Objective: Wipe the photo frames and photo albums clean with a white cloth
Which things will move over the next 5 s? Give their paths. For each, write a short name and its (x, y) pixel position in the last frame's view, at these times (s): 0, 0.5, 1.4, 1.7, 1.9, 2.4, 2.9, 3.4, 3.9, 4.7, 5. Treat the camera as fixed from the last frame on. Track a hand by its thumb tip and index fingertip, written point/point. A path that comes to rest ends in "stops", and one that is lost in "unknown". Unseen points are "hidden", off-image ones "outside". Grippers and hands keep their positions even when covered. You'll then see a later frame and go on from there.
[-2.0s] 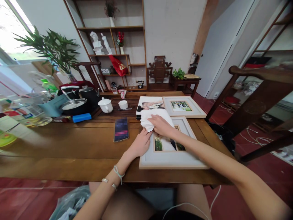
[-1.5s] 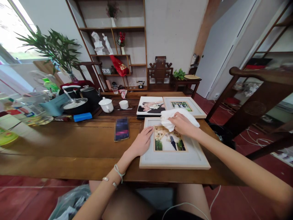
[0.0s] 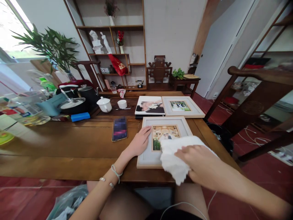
white cloth with scalloped edge: (184, 155) (178, 119) (179, 132) (176, 121) (180, 138) (177, 135) (180, 133) (176, 141) (176, 130) (172, 121) (165, 139)
right hand: (190, 166)/(178, 159) (179, 129)/(170, 118) (179, 141)/(170, 129) (175, 129)/(166, 117) (181, 147)/(168, 134) (179, 147)/(165, 132) (180, 142)/(168, 129) (178, 152)/(164, 137) (173, 136)/(166, 129) (169, 129)/(163, 118) (158, 149)/(156, 137)

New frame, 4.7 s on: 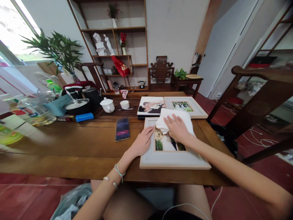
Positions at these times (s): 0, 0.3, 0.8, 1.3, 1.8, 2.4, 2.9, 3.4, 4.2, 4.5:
white cloth with scalloped edge: (175, 122) (168, 140) (171, 162) (198, 152) (184, 123) (185, 154) (177, 124) (167, 140) (169, 120) (185, 120)
right hand: (172, 129)/(165, 119) (161, 150)/(159, 137) (164, 171)/(155, 159) (206, 164)/(181, 150) (185, 132)/(173, 121) (191, 167)/(169, 149) (176, 133)/(167, 122) (178, 147)/(162, 141) (171, 127)/(160, 123) (187, 127)/(174, 122)

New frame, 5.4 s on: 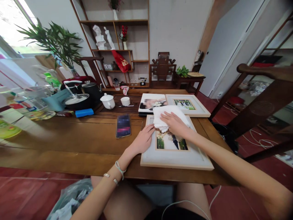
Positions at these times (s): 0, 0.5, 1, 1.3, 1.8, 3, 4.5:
white cloth with scalloped edge: (170, 118) (187, 143) (185, 119) (184, 127) (183, 154) (185, 158) (178, 157)
right hand: (172, 126)/(160, 119) (190, 155)/(172, 144) (186, 129)/(175, 117) (183, 133)/(175, 127) (185, 169)/(169, 149) (181, 174)/(170, 149) (172, 176)/(162, 149)

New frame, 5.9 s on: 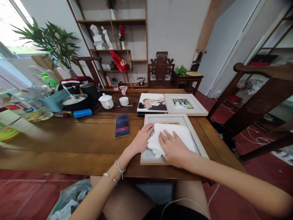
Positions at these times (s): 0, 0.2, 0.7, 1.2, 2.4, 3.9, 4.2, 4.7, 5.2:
white cloth with scalloped edge: (170, 139) (174, 122) (157, 116) (184, 117) (168, 133) (236, 127) (214, 142) (217, 151) (217, 151)
light wooden photo frame with golden wedding photo: (171, 136) (171, 136) (171, 136) (171, 136) (171, 136) (172, 137) (169, 139) (166, 105) (187, 96)
left hand: (151, 135)/(157, 127) (149, 135)/(156, 126) (150, 135)/(157, 128) (150, 135)/(156, 126) (152, 136)/(158, 129) (152, 134)/(147, 125) (148, 132)/(143, 124) (140, 98)/(138, 92) (174, 93)/(171, 92)
right hand: (165, 152)/(158, 136) (172, 132)/(163, 121) (157, 124)/(149, 117) (183, 125)/(172, 117) (166, 142)/(158, 132) (241, 130)/(238, 126) (226, 155)/(213, 144) (206, 115)/(199, 108) (209, 99)/(210, 100)

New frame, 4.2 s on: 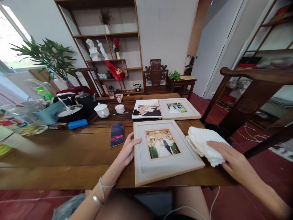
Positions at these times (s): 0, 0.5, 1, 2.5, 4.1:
white cloth with scalloped edge: (207, 144) (210, 153) (210, 153) (206, 153) (162, 142)
light wooden photo frame with golden wedding photo: (163, 144) (156, 112) (180, 101) (177, 104) (177, 104)
left hand: (142, 139)/(137, 131) (131, 107)/(129, 101) (166, 98)/(164, 97) (191, 140)/(193, 137) unknown
right hand: (219, 156)/(206, 146) (194, 119)/(188, 112) (199, 102)/(201, 103) (207, 135)/(207, 133) (173, 138)/(170, 128)

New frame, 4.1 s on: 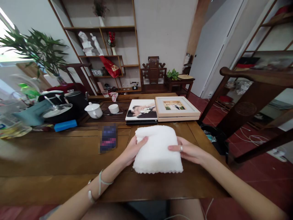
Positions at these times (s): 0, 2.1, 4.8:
white cloth with scalloped edge: (157, 149) (130, 114) hidden
white photo album with wedding couple on cover: (142, 109) (143, 106) (163, 149)
right hand: (168, 146)/(166, 133) (147, 121)/(140, 117) (182, 143)/(182, 140)

